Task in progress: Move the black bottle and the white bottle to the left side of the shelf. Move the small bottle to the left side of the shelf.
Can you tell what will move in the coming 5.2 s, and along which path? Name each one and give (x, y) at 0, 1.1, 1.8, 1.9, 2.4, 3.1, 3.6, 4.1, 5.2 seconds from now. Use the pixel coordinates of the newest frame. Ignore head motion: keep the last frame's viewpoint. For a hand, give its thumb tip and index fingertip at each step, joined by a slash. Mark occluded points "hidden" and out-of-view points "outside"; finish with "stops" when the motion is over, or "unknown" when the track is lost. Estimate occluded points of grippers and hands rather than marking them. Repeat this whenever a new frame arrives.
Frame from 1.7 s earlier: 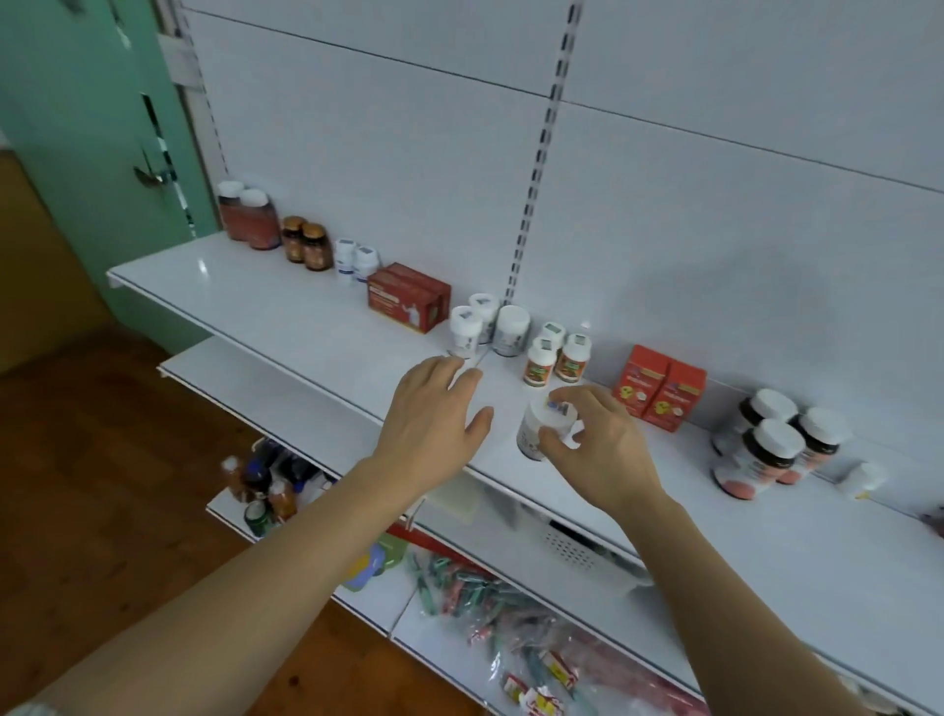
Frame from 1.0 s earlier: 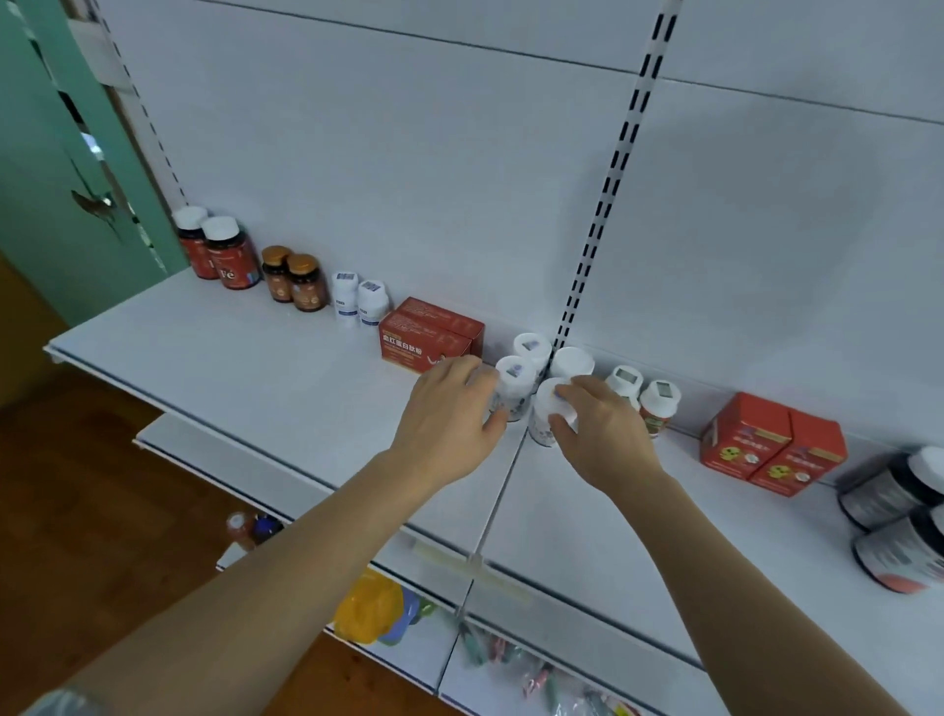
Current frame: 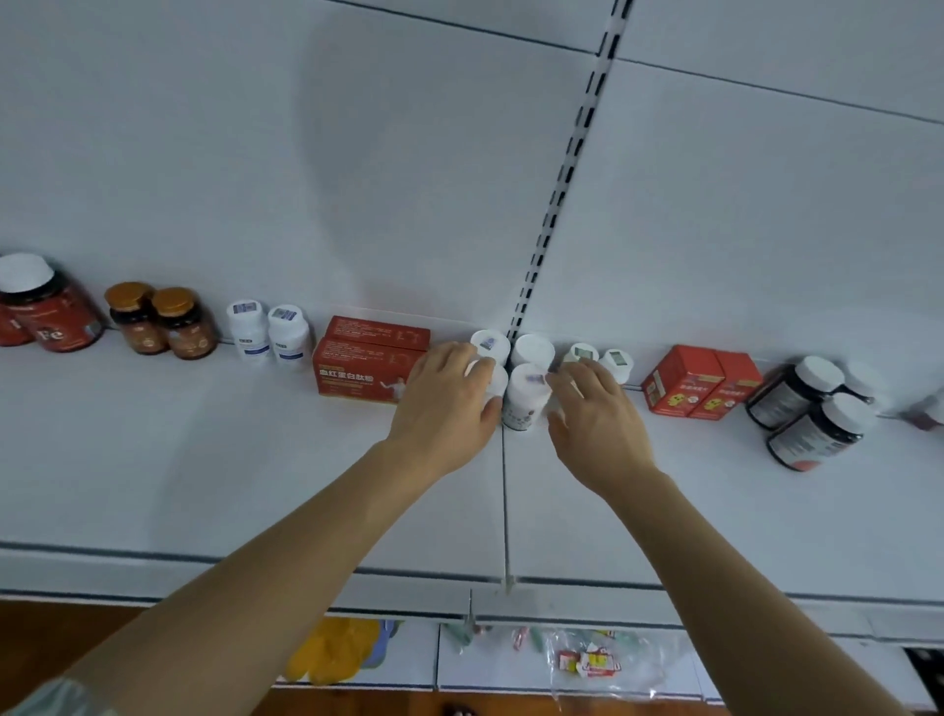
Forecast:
left hand: (493, 394)/(483, 366) outside outside outside outside outside outside outside outside
right hand: (562, 417)/(557, 386) outside outside outside outside outside outside outside outside

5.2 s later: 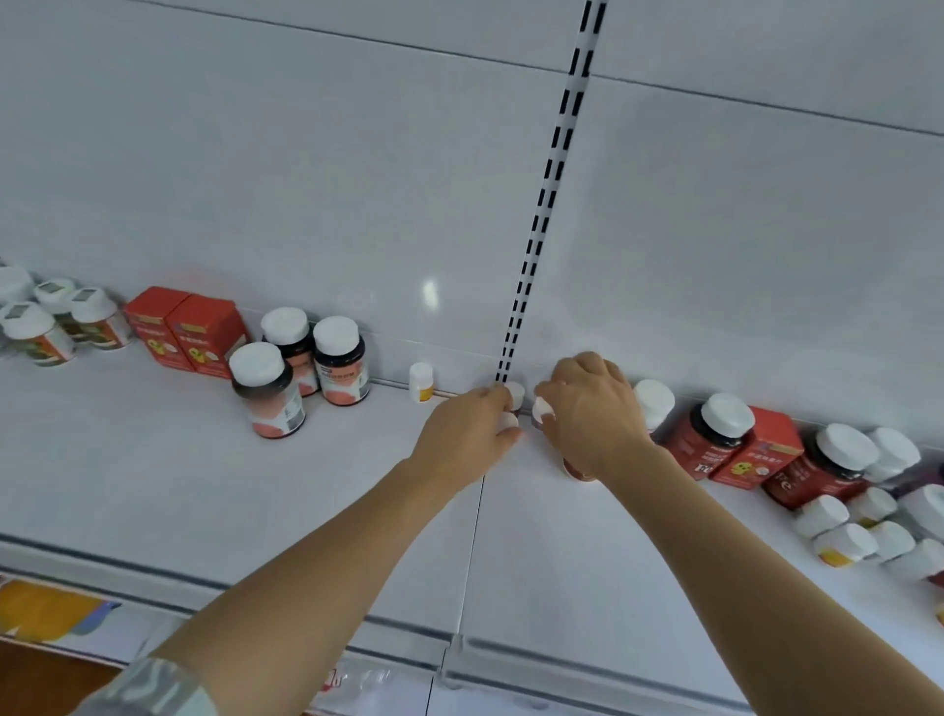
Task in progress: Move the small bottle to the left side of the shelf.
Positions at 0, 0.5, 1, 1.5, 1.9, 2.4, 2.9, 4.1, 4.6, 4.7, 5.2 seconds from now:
small white bottle with yellow label: (819, 517) (819, 517) (819, 517) (819, 517) (819, 517) (819, 517) (819, 517) (823, 522) (809, 553) (807, 553) (662, 534)
small white bottle with yellow label: (844, 546) (844, 546) (844, 546) (844, 546) (844, 546) (844, 546) (844, 546) (853, 555) (855, 568) (853, 568) (699, 544)
left hand: (512, 425)/(502, 417) (518, 428)/(507, 406) (508, 422)/(507, 397) (506, 420)/(503, 400) (511, 417)/(505, 389) (624, 402)/(615, 372) (848, 529)/(847, 492) (829, 523)/(833, 511) (830, 547)/(832, 524) (830, 549)/(827, 524) (680, 526)/(675, 499)
right hand: (544, 406)/(538, 396) (536, 408)/(540, 414) (554, 404)/(548, 416) (553, 404)/(546, 413) (575, 408)/(564, 413) (685, 441)/(700, 438) outside (878, 560)/(875, 552) (879, 566)/(866, 552) (879, 566)/(867, 551) (722, 548)/(710, 525)

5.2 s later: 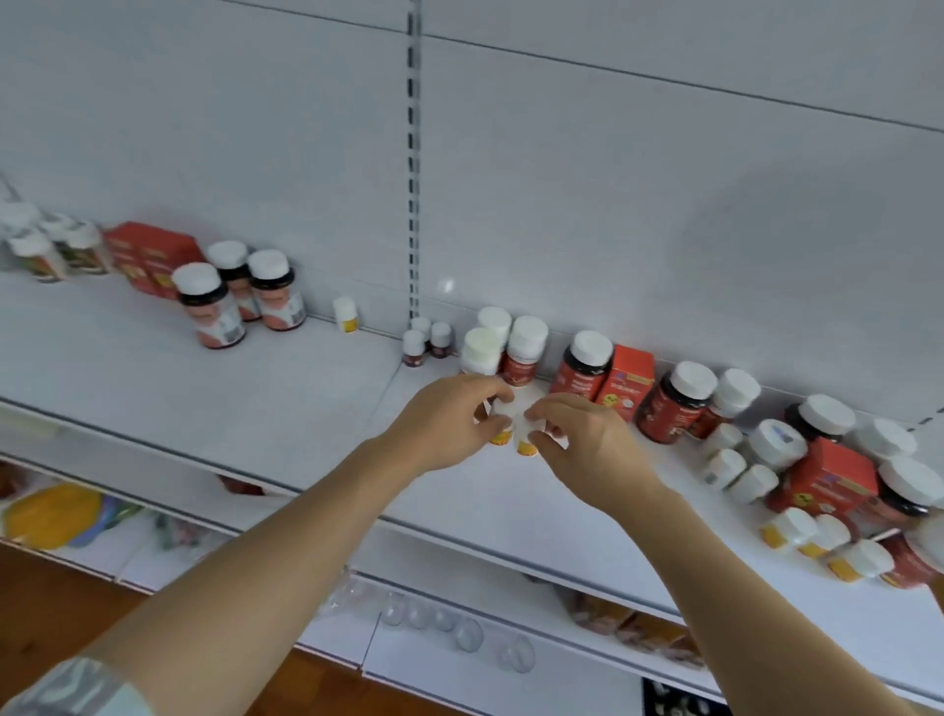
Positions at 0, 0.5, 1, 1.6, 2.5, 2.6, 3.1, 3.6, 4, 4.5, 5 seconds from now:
small white bottle with yellow label: (500, 428) (324, 365) (329, 335) (339, 329) stops
small white bottle with yellow label: (528, 437) (360, 378) (364, 330) (362, 320) stops
small white bottle with yellow label: (788, 528) (788, 528) (788, 528) (788, 528) (788, 528) (788, 528) (788, 528) (788, 528) (787, 524) (785, 532) (673, 530)
small white bottle with yellow label: (860, 561) (860, 561) (860, 561) (860, 561) (860, 561) (860, 561) (860, 561) (860, 561) (845, 558) (863, 555) (719, 540)
left hand: (508, 417)/(511, 398) (317, 360)/(322, 347) (322, 330)/(327, 316) (326, 326)/(324, 318) (359, 333)/(367, 319) (381, 342)/(389, 327) (633, 520)/(643, 482) (812, 544)/(813, 515) (804, 532)/(796, 520) (814, 522)/(798, 508) (704, 515)/(681, 500)
right hand: (537, 434)/(531, 416) (358, 369)/(358, 355) (367, 318)/(366, 315) (373, 319)/(367, 317) (396, 341)/(411, 335) (419, 358)/(437, 350) (711, 579)/(736, 563) (893, 606)/(902, 581) (867, 567)/(868, 565) (896, 556)/(880, 533) (741, 533)/(725, 508)

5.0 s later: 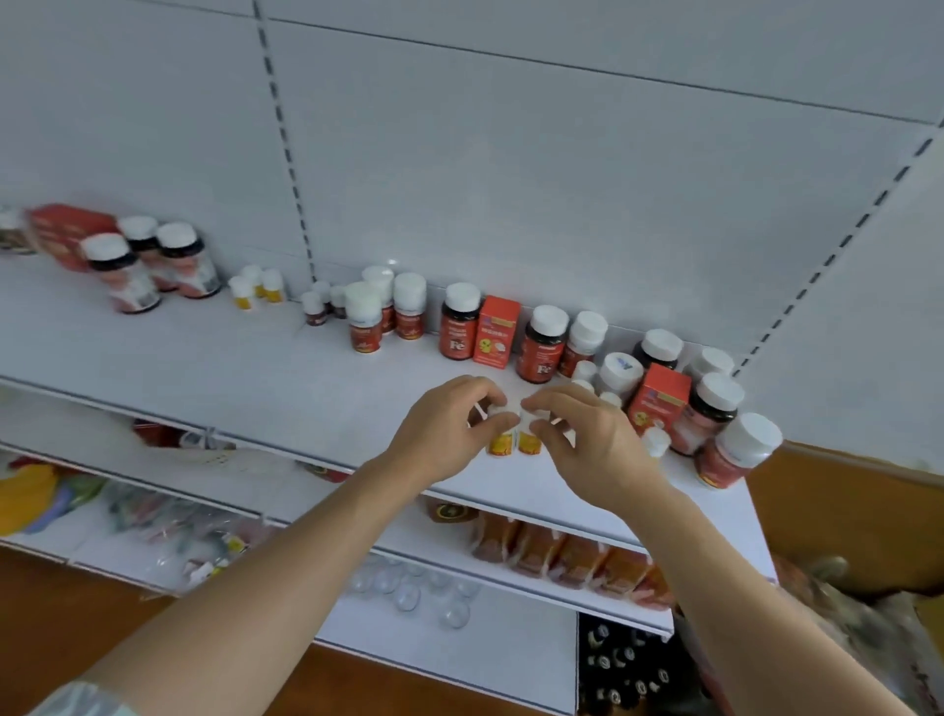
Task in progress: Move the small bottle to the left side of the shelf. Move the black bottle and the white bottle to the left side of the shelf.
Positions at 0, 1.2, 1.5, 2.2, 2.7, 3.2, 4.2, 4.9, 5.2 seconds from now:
small white bottle with yellow label: (501, 434) (214, 311) (230, 308) stops
small white bottle with yellow label: (529, 434) (261, 308) (259, 302) stops
left hand: (513, 412)/(501, 405) (210, 306)/(207, 295) (224, 306)/(223, 295) (221, 306)/(215, 296) (218, 298)/(217, 280) (273, 303)/(284, 286) (602, 412)/(613, 395) (696, 393)/(702, 374) (720, 397)/(730, 365)
right hand: (539, 422)/(527, 404) (257, 303)/(253, 287) (258, 296)/(256, 288) (261, 293)/(260, 290) (264, 299)/(264, 290) (320, 331)/(330, 320) (671, 472)/(687, 454) (747, 444)/(759, 424) (758, 449)/(767, 426)

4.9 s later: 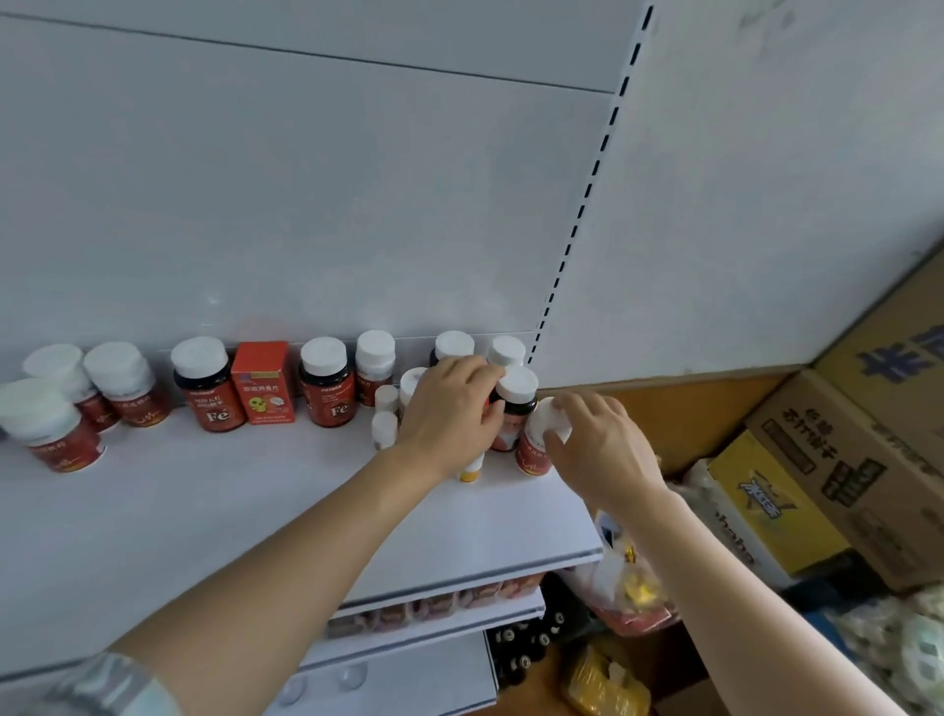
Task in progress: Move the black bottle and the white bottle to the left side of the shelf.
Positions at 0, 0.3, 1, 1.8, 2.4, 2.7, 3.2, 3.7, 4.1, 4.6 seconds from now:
black bottle with pink label: (512, 407) (520, 410) (530, 409) (0, 663) outside outside outside outside outside outside
white bottle with red label: (541, 435) (547, 441) (575, 418) (195, 557) (73, 501) (131, 425) (123, 422) (99, 424) stops
left hand: (494, 400)/(496, 376) (519, 393)/(521, 355) (543, 373)/(523, 357) (11, 567)/(21, 515) outside outside outside outside outside outside
right hand: (552, 433)/(558, 407) (562, 435)/(565, 408) (594, 397)/(588, 369) (142, 562)/(134, 507) (23, 512)/(6, 458) (100, 421)/(97, 381) (104, 419)/(95, 388) (78, 418)/(76, 378) outside outside

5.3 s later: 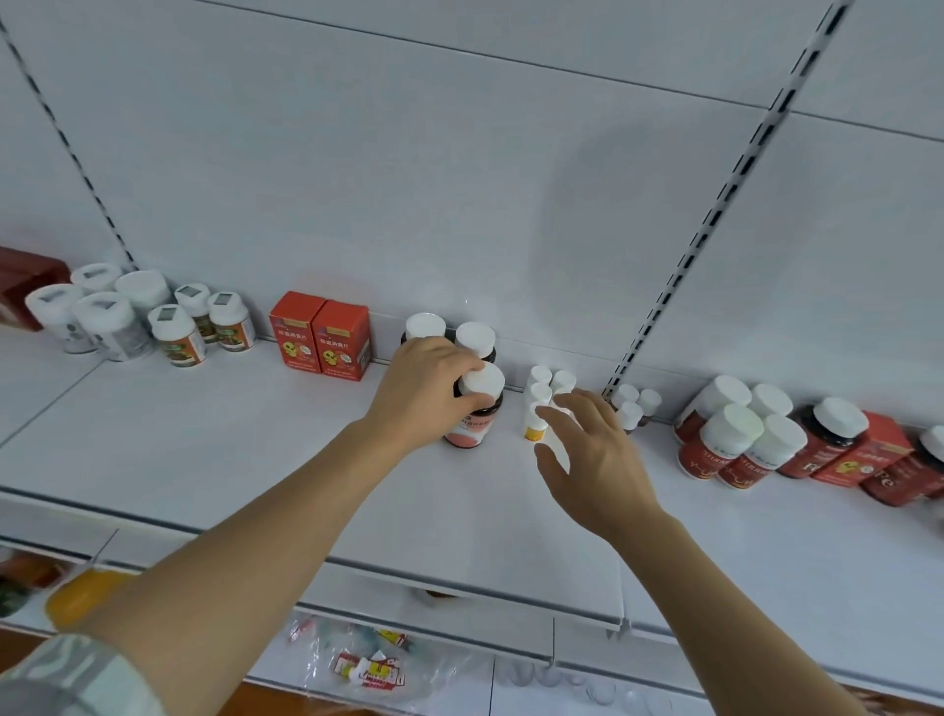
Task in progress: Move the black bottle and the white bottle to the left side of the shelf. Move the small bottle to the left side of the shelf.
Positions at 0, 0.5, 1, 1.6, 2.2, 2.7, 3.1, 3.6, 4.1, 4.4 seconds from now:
left hand: (485, 399)/(473, 370) (477, 394)/(466, 366) (494, 391)/(482, 360) (788, 501)/(765, 469) outside outside outside outside outside outside
right hand: (549, 447)/(546, 416) (538, 440)/(543, 405) (558, 454)/(570, 413) (842, 581)/(863, 530) outside outside outside outside outside outside

